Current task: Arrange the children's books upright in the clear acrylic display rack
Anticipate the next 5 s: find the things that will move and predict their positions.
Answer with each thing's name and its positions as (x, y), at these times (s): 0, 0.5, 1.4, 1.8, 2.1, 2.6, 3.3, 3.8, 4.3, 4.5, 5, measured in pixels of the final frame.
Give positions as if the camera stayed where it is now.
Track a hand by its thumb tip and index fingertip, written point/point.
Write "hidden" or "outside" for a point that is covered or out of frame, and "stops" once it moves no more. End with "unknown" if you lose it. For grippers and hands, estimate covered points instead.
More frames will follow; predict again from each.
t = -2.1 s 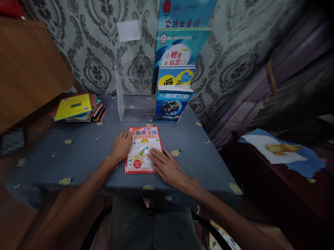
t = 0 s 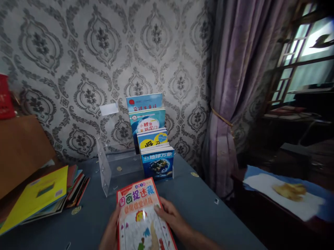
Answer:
red-bordered picture puzzle book: (143, 224) (135, 220) (118, 212) (113, 208) (109, 204) (115, 200) (126, 198) (127, 205) (118, 216) (120, 215) (125, 212)

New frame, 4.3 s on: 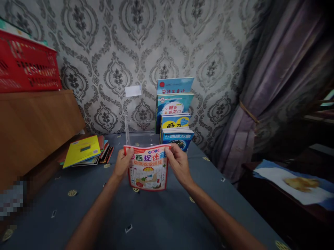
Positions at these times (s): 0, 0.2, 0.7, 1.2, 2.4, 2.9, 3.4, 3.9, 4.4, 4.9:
red-bordered picture puzzle book: (148, 169) (148, 171) (147, 172) (148, 167) (142, 146) (136, 125) (130, 96) (130, 100) (135, 94) (134, 93)
left hand: (134, 147)/(138, 154) (138, 154)/(139, 156) (143, 174)/(140, 164) (135, 176)/(136, 163) (125, 142)/(127, 137) (122, 124)/(125, 123) (123, 104)/(123, 103) (128, 105)/(125, 105) (129, 104)/(127, 101) (127, 102)/(126, 99)
right hand: (166, 147)/(165, 154) (164, 154)/(163, 157) (160, 176)/(161, 174) (162, 173)/(160, 171) (154, 145)/(150, 136) (152, 125)/(147, 120) (149, 98)/(145, 99) (149, 101)/(145, 100) (151, 94)/(149, 94) (152, 93)/(150, 95)

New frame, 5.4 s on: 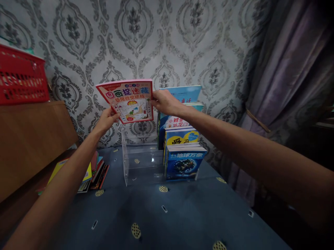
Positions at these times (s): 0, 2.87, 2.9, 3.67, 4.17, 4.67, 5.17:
red-bordered picture puzzle book: (130, 103) (137, 115) stops
yellow math workbook: (63, 172) (63, 172) (63, 172) (63, 172) (66, 176) (66, 189) (79, 193)
left hand: (122, 115)/(121, 110) (126, 122)/(125, 120) (126, 123)/(125, 120) (103, 164)/(106, 159) (72, 189)/(75, 180) (76, 201)/(82, 194) (75, 180)/(65, 172)
right hand: (152, 102)/(148, 104) (144, 136)/(139, 135) (144, 140)/(138, 140) unknown

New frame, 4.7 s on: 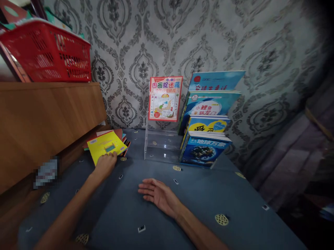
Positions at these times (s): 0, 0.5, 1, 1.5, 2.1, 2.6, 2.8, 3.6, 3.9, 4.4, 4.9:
yellow math workbook: (106, 147) (112, 154) (116, 163) (120, 179) (137, 188) stops
left hand: (111, 158)/(114, 155) (109, 145)/(102, 138) (104, 155)/(98, 147) (105, 174)/(102, 168) (120, 181)/(117, 173) (113, 169)/(120, 165) (113, 167)/(121, 165) (112, 167)/(120, 165) (112, 168)/(119, 164) (116, 168)/(119, 165) (118, 170)/(120, 165)
right hand: (152, 179)/(144, 182) (152, 178)/(144, 181) (152, 178)/(145, 180) (150, 182)/(145, 184) (144, 198)/(138, 188) (134, 201)/(127, 196) (113, 214)/(105, 208) (111, 192)/(109, 184) (109, 195)/(111, 177) (110, 193)/(113, 172) (127, 185)/(127, 175)

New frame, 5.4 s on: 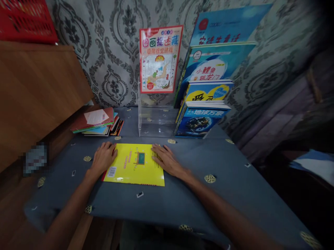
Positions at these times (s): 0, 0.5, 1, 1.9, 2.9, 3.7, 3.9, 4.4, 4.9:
yellow math workbook: (135, 163) (135, 163) (135, 163) (135, 163) (135, 163) (136, 160) (143, 163) (154, 160) (157, 171)
left hand: (116, 150)/(116, 147) (146, 153)/(151, 148) (151, 153)/(155, 148) (151, 177)/(163, 173) (136, 183)/(140, 172) (136, 174)/(133, 177) (133, 167)/(129, 177) (138, 148)/(139, 153) (140, 158)/(139, 154)
right hand: (153, 157)/(149, 150) (159, 153)/(154, 148) (162, 151)/(155, 146) (156, 155)/(155, 147) (145, 172)/(144, 163) (160, 172)/(157, 169) (164, 166)/(163, 160) (177, 153)/(172, 152) (172, 161)/(177, 164)

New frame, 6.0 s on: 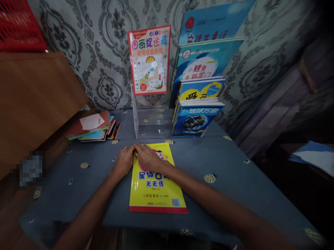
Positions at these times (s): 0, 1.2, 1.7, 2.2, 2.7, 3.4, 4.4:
left hand: (132, 152)/(137, 152) (132, 151)/(136, 153) (143, 153)/(145, 151) (164, 151)/(169, 151) (166, 151)/(171, 150) (172, 163)/(176, 161) (177, 199)/(185, 197)
right hand: (136, 153)/(132, 148) (162, 152)/(158, 146) (171, 140)/(165, 139) (174, 138)/(168, 138) (174, 138)/(168, 137) (173, 140)/(167, 142) (171, 143)/(166, 143)

